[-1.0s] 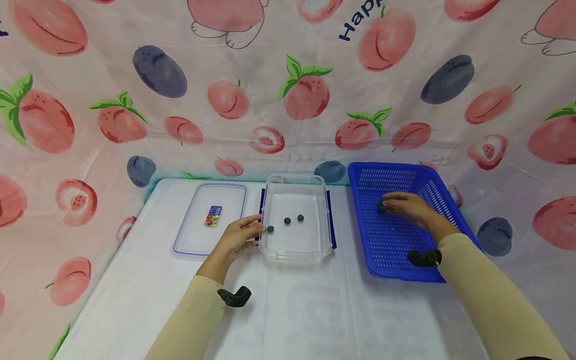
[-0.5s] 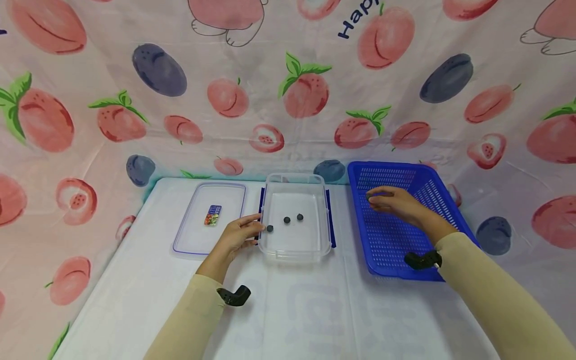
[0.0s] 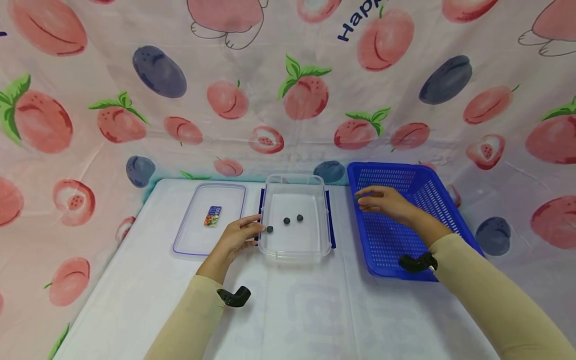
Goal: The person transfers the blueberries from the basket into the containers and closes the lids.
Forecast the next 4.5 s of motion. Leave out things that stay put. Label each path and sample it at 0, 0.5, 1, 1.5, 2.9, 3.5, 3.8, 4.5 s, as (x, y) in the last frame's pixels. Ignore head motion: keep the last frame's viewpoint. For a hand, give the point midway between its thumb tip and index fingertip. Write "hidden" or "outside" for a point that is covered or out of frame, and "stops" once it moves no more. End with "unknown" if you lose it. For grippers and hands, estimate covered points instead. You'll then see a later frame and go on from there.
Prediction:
blueberry: (357, 198) (343, 200) (323, 206) (304, 209) (293, 223) stops
right hand: (359, 198) (344, 202) (324, 207) (306, 210) (295, 222) (293, 219) (304, 191) (398, 181)

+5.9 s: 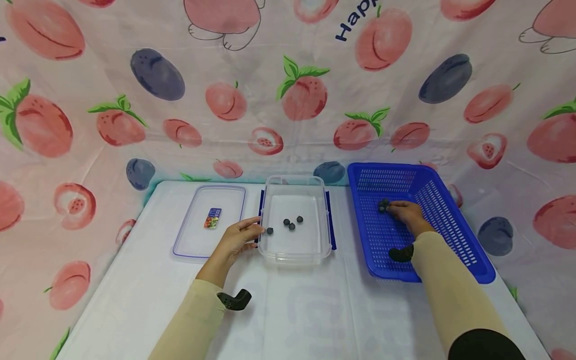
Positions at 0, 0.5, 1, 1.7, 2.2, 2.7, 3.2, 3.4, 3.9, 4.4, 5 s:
blueberry: hidden (387, 208) (386, 208) (387, 207) (392, 203) (385, 202) (376, 198) (370, 198) (358, 199) (340, 201) (324, 205)
right hand: (390, 206) (390, 207) (389, 207) (390, 206) (394, 202) (386, 199) (376, 196) (370, 195) (358, 197) (341, 201) (326, 205)

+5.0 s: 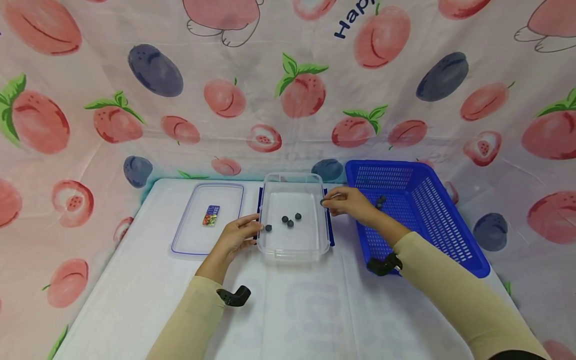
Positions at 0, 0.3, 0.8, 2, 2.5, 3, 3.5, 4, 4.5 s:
blueberry: (322, 202) (313, 206) (298, 209) (289, 205) (288, 210) (285, 213) stops
right hand: (324, 202) (315, 206) (300, 209) (292, 205) (291, 209) (292, 210) (321, 173) (387, 190) (383, 204)

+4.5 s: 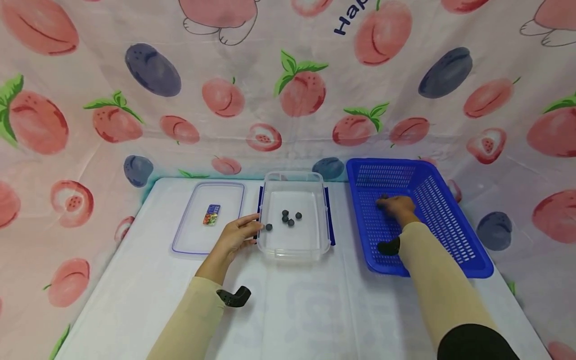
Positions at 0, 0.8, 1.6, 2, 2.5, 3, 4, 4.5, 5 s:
blueberry: (380, 205) (379, 205) (371, 196) (369, 195) (360, 201) (350, 199) (326, 203) (310, 202) (300, 199)
right hand: (384, 203) (383, 206) (371, 195) (369, 195) (360, 200) (350, 199) (327, 202) (311, 202) (302, 198)

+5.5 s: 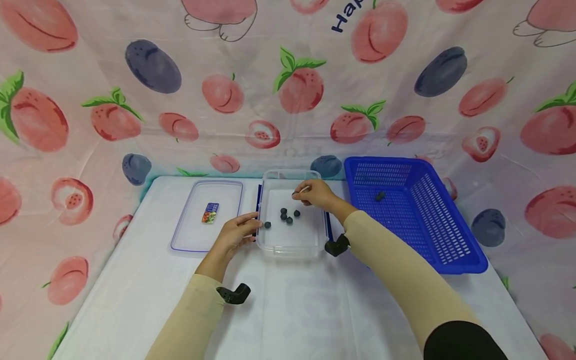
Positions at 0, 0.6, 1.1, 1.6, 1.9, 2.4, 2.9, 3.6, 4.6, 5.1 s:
blueberry: (293, 196) (290, 202) (289, 207) (289, 210) stops
right hand: (295, 196) (293, 202) (292, 206) (291, 211) (291, 209) (343, 163) (383, 186) (381, 197) (382, 198) (375, 191)

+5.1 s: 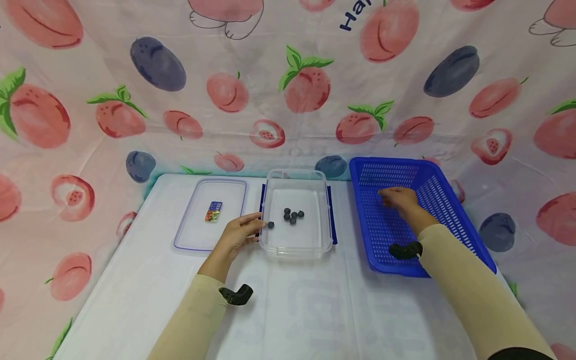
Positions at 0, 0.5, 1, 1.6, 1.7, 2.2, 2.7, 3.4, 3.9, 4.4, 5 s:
blueberry: (380, 193) (370, 194) (360, 195) (344, 198) (342, 197) (325, 198) (312, 196) (294, 196) (295, 201) (296, 207) (296, 209)
right hand: (380, 192) (370, 193) (361, 193) (347, 197) (345, 198) (329, 197) (315, 197) (296, 195) (297, 202) (299, 207) (297, 201)

